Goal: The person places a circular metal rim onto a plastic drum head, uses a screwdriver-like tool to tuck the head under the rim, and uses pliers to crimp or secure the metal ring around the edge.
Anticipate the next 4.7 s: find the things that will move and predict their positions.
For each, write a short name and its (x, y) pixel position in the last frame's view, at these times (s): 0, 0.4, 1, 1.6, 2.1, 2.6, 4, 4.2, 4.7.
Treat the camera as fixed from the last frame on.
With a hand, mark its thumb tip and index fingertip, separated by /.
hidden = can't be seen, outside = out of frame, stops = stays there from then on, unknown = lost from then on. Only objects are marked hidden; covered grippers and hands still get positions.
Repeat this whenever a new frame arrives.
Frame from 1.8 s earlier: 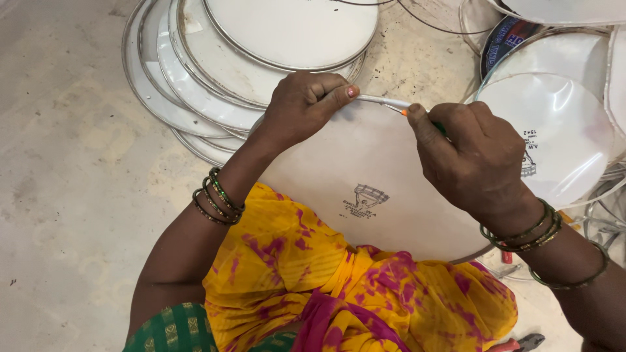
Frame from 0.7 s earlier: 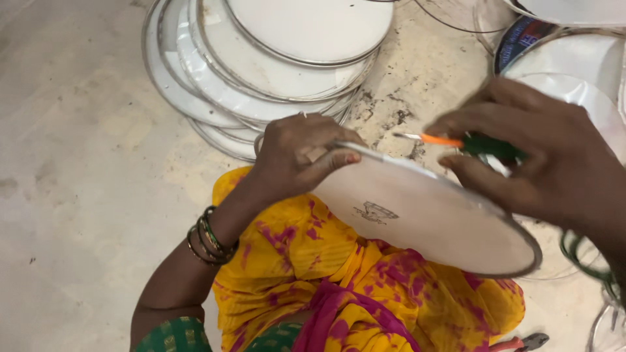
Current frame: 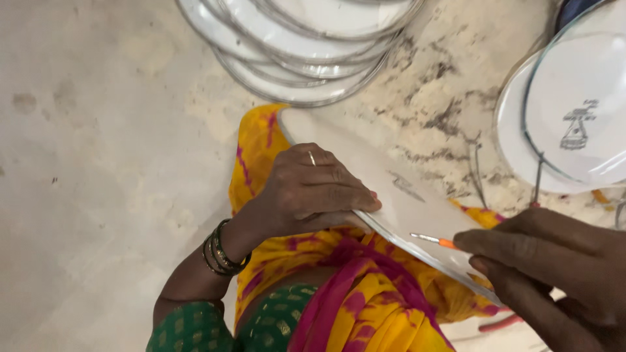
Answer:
white drum head with metal rim: (396, 200) (397, 202) (395, 200) (397, 204) (396, 196) (390, 195) (384, 193) (385, 192) (404, 185)
green and orange screwdriver: (471, 249) (458, 288) (458, 293) (472, 292) (471, 285) (473, 291) (469, 289) (470, 286) (483, 261)
left hand: (363, 223)/(373, 205) (364, 244)/(374, 234) (368, 248)/(380, 236) (373, 244)/(381, 228) (372, 241)/(382, 224) (379, 238)/(383, 224) (378, 240)/(385, 224) (380, 240)/(384, 223) (400, 219)/(397, 194)
right hand: (486, 263)/(467, 240) (467, 295)/(448, 275) (468, 306)/(449, 280) (487, 315)/(464, 286) (484, 317)/(465, 279) (489, 316)/(466, 281) (486, 315)/(467, 280) (485, 311)/(468, 278) (484, 290)/(481, 254)

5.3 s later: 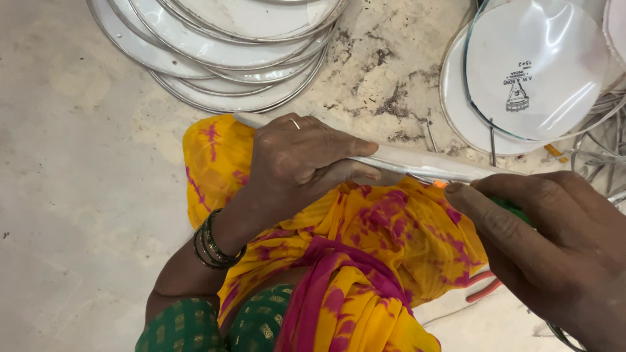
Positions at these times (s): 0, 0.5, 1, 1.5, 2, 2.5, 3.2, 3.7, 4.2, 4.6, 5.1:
white drum head with metal rim: (391, 156) (392, 159) (388, 161) (390, 171) (394, 169) (405, 172) (405, 167) (405, 165) (408, 158) (407, 147) (411, 141)
green and orange screwdriver: (464, 193) (466, 184) (469, 183) (476, 175) (481, 165) (486, 160) (493, 173) (489, 182) (500, 161) (504, 146) (495, 139)
left hand: (371, 174)/(367, 150) (378, 167)/(374, 142) (374, 154)/(382, 136) (382, 160)/(390, 139) (391, 158)/(393, 135) (399, 162)/(408, 143) (396, 152)/(406, 131) (395, 150)/(402, 127) (411, 134)/(408, 110) (417, 121)/(409, 97) (421, 110)/(410, 84)
right hand: (480, 233)/(458, 188) (469, 215)/(453, 175) (473, 215)/(453, 179) (479, 189)/(463, 168) (478, 177)/(471, 161) (481, 175)/(472, 160) (495, 183)/(485, 160) (498, 223)/(479, 179) (489, 166)/(492, 159) (487, 153)/(498, 138) (480, 141)/(492, 132)

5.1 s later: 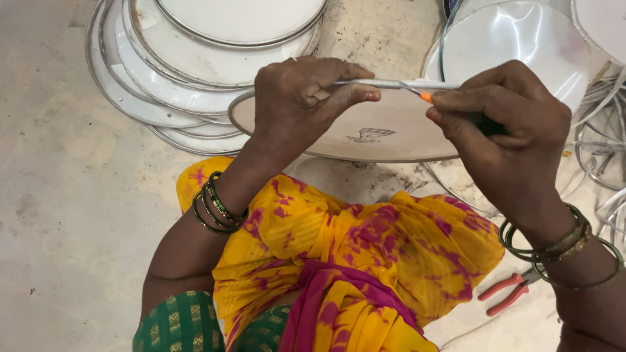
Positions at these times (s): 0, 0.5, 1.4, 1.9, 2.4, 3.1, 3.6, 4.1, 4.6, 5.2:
white drum head with metal rim: (377, 123) (380, 121) (385, 124) (376, 132) (355, 152) (356, 155) (356, 158) (354, 156) (359, 157) (354, 156)
green and orange screwdriver: (446, 107) (433, 110) (449, 103) (447, 115) (446, 120) (441, 115) (440, 110) (429, 110) (424, 108) (418, 106)
left hand: (377, 94)/(366, 76) (377, 88)/(360, 70) (375, 84)/(364, 65) (370, 96)/(362, 75) (362, 95)/(355, 83) (356, 94)/(360, 79) (350, 95)/(362, 85) (343, 94)/(355, 83) (339, 104)/(350, 93) (331, 100)/(343, 89)
right hand: (435, 112)/(441, 101) (419, 107)/(422, 98) (437, 98)/(434, 95) (430, 122)/(439, 111) (434, 125)/(440, 124) (432, 121)/(447, 126) (424, 116)/(442, 116) (412, 119)/(429, 114) (414, 117)/(414, 116) (410, 118)/(416, 109)

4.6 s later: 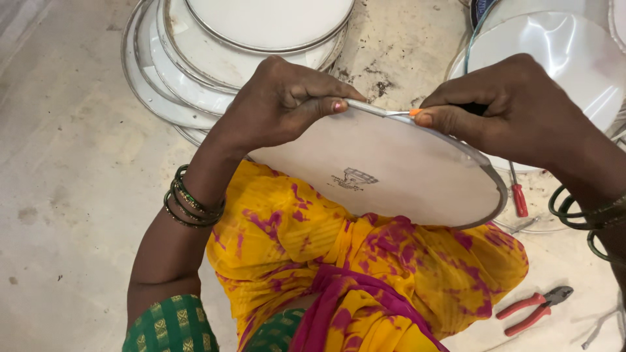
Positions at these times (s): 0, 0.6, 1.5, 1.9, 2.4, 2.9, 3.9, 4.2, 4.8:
white drum head with metal rim: (367, 161) (361, 159) (360, 156) (371, 160) (377, 152) (373, 161) (361, 157) stops
green and orange screwdriver: (437, 111) (431, 109) (423, 101) (414, 107) (403, 96) (445, 131) (427, 129) (413, 129) (415, 127)
left hand: (347, 106)/(359, 95) (339, 102)/(352, 91) (336, 99)/(345, 88) (329, 111)/(341, 95) (339, 110)/(350, 97) (328, 127)/(339, 109) (329, 111)/(338, 98) (326, 108)/(337, 91) (325, 102)/(335, 87)
right hand: (426, 121)/(427, 119) (422, 122)/(429, 112) (408, 114)/(416, 106) (404, 118)/(398, 121) (398, 103)/(389, 119) (454, 131)/(437, 120) (432, 141)/(415, 116) (414, 134)/(403, 117) (413, 133)/(402, 113)

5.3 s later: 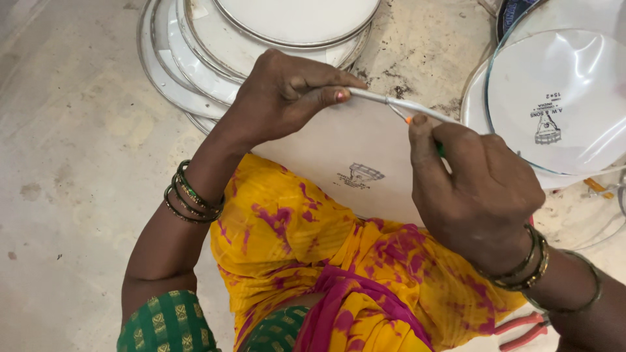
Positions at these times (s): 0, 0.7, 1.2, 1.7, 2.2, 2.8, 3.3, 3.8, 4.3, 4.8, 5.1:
green and orange screwdriver: (424, 134) (436, 127) (434, 132) (423, 119) (416, 115) (431, 110) (432, 106) (431, 105) (426, 110) (421, 109) (426, 108)
left hand: (347, 94)/(359, 82) (347, 106)/(361, 93) (342, 87)/(354, 73) (340, 85)/(351, 71) (339, 84)/(349, 72) (344, 87)/(357, 74) (343, 85)/(355, 74) (336, 76)/(347, 64) (333, 78)/(344, 67) (335, 77)/(343, 68) (339, 79)/(349, 71)
right hand: (425, 130)/(420, 118) (431, 132)/(419, 115) (434, 140)/(423, 123) (421, 126)/(413, 112) (416, 117)/(412, 102) (415, 104)/(435, 100) (419, 112)/(431, 104) (416, 109)/(424, 93) (412, 107)/(433, 113) (412, 105)/(430, 120) (411, 103)/(434, 115)

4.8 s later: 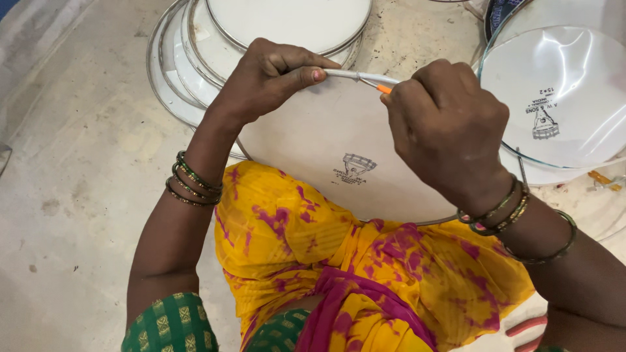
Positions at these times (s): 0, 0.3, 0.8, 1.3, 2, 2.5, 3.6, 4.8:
white drum head with metal rim: (368, 148) (370, 150) (369, 152) (381, 160) (394, 156) (388, 157) (383, 156) (382, 164)
green and orange screwdriver: (401, 96) (405, 94) (406, 94) (419, 93) (396, 69) (429, 110) (421, 107) (405, 121)
left hand: (323, 76)/(331, 68) (327, 78)/(336, 70) (329, 87)/(340, 77) (336, 98)/(347, 87) (346, 107)/(357, 93) (332, 99)/(342, 89) (332, 98)/(343, 88) (328, 115)/(336, 100)
right hand: (394, 94)/(410, 104) (392, 91)/(413, 99) (389, 97)/(400, 93) (408, 107)/(404, 98) (394, 81)/(385, 88) (428, 119)/(426, 104) (423, 114)/(416, 100) (391, 119)/(390, 144)

